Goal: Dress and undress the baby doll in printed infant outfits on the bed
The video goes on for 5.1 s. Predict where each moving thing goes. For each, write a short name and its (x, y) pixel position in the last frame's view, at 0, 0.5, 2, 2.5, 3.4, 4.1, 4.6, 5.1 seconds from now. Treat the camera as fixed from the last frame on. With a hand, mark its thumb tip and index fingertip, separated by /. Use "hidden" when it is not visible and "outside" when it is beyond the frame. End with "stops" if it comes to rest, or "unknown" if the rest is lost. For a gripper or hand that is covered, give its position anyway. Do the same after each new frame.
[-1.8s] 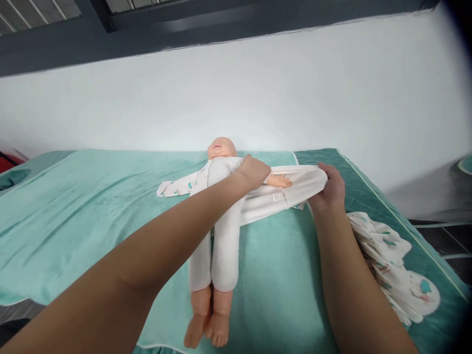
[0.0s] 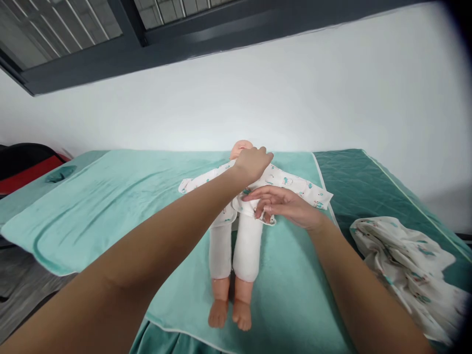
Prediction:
baby doll: (240, 214) (240, 214) (240, 214) (240, 214) (240, 214) (240, 214) (238, 216) (239, 199)
white printed baby shirt: (247, 194) (229, 194) (199, 224) (199, 221) (183, 220) (214, 211) (216, 208) (222, 185)
left hand: (255, 165)/(265, 161) (226, 171)/(231, 165) (207, 236)/(204, 244) (206, 236)/(205, 242) (202, 222)/(203, 231) (209, 197)/(213, 198) (215, 186)/(225, 186) unknown
right hand: (265, 206)/(251, 196) (265, 203)/(264, 207) (281, 230)/(283, 232) (279, 231)/(279, 222) (246, 186)/(247, 171) (281, 196)/(280, 196) (269, 190)/(264, 191) (275, 175)/(268, 177)

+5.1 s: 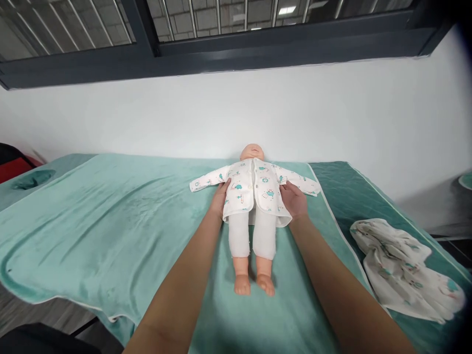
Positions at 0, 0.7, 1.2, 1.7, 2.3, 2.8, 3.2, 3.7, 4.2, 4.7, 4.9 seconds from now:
white printed baby shirt: (254, 189) (252, 181) (254, 182) (250, 200) stops
white printed baby pants: (402, 269) (402, 269) (402, 269) (402, 269) (402, 269) (345, 239) (280, 264) (238, 289) (230, 290) hidden (230, 324)
right hand: (287, 182)/(280, 183) (291, 176)/(292, 174) (317, 183)/(326, 178) (317, 252)/(321, 232) (366, 278)/(406, 270) (360, 252)/(362, 238) (329, 277)/(299, 226) unknown

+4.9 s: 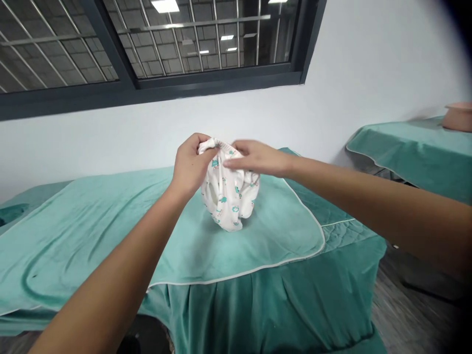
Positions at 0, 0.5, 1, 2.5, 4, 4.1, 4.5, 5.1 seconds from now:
white printed baby pants: (229, 185) (237, 198) (242, 193) (236, 193) (233, 215) (234, 214) (245, 199) (244, 192)
left hand: (219, 150)/(214, 145) (245, 182)/(244, 181) (240, 180)/(243, 179) (231, 162)/(240, 160) (244, 203)/(245, 196) (243, 199)/(244, 194) (254, 188)/(254, 180) (238, 177)/(236, 173)
right hand: (225, 170)/(228, 167) (240, 171)/(242, 175) (244, 157)/(242, 163) (249, 165)/(240, 168) (250, 190)/(250, 192) (250, 189)/(249, 190) (262, 183)/(258, 181) (257, 174)/(257, 175)

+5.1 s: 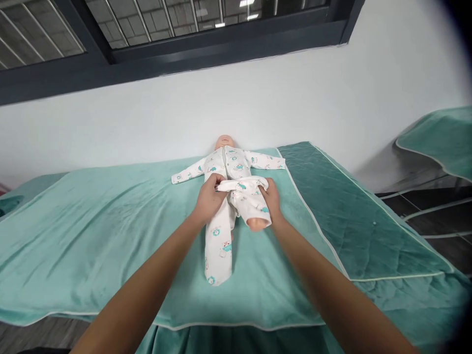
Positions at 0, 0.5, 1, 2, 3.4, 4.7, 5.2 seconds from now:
white printed baby pants: (235, 212) (227, 211) (222, 211) (222, 211) (222, 204) (226, 203) (231, 200)
left hand: (228, 190)/(226, 185) (224, 186)/(221, 179) (220, 183)/(220, 182) (223, 186)/(223, 185) (217, 180)/(219, 181) (217, 181)/(216, 181) (220, 182)/(219, 183)
right hand: (257, 185)/(258, 185) (241, 182)/(241, 175) (218, 187)/(222, 187) (224, 184)/(226, 183) (217, 187)/(218, 183) (218, 194)/(215, 189) (223, 182)/(221, 179)

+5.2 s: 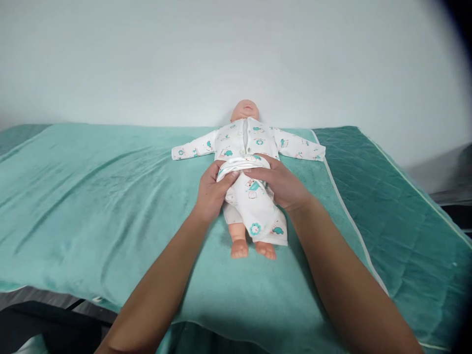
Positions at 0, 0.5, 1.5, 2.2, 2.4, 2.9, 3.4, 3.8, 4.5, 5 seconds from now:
white printed baby pants: (252, 200) (252, 212) (242, 231) (250, 233) (253, 228) (245, 223) (237, 214) (238, 220) (239, 211) (239, 214)
left hand: (239, 171)/(235, 170) (235, 209)/(231, 212) (218, 248)/(219, 248) (225, 286)/(221, 256) (224, 263)/(220, 250) (207, 209)/(212, 204) (207, 204)/(206, 213) (218, 230)/(213, 247) (214, 200)/(213, 206) (209, 197)/(208, 209)
right hand: (246, 172)/(241, 166) (237, 199)/(239, 195) (234, 217)/(241, 212) (244, 217)/(240, 216) (245, 219)/(239, 215) (238, 220)/(238, 205) (240, 204)/(244, 210) (242, 206)/(247, 212) (248, 206)/(253, 212) (246, 207)/(249, 207)

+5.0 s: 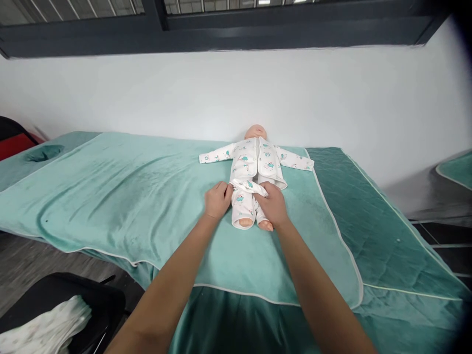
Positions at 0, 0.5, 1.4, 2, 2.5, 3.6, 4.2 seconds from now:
left hand: (230, 185)/(228, 195) (236, 173)/(232, 170) (218, 162)/(219, 169) (209, 178)/(211, 182) (224, 183)/(228, 180) (231, 183)/(232, 186) (235, 192)/(234, 192)
right hand: (256, 192)/(258, 192) (277, 183)/(281, 179) (287, 172)/(286, 180) (300, 183)/(302, 189) (289, 190)/(287, 186) (278, 195)/(276, 194) (273, 195)/(270, 192)

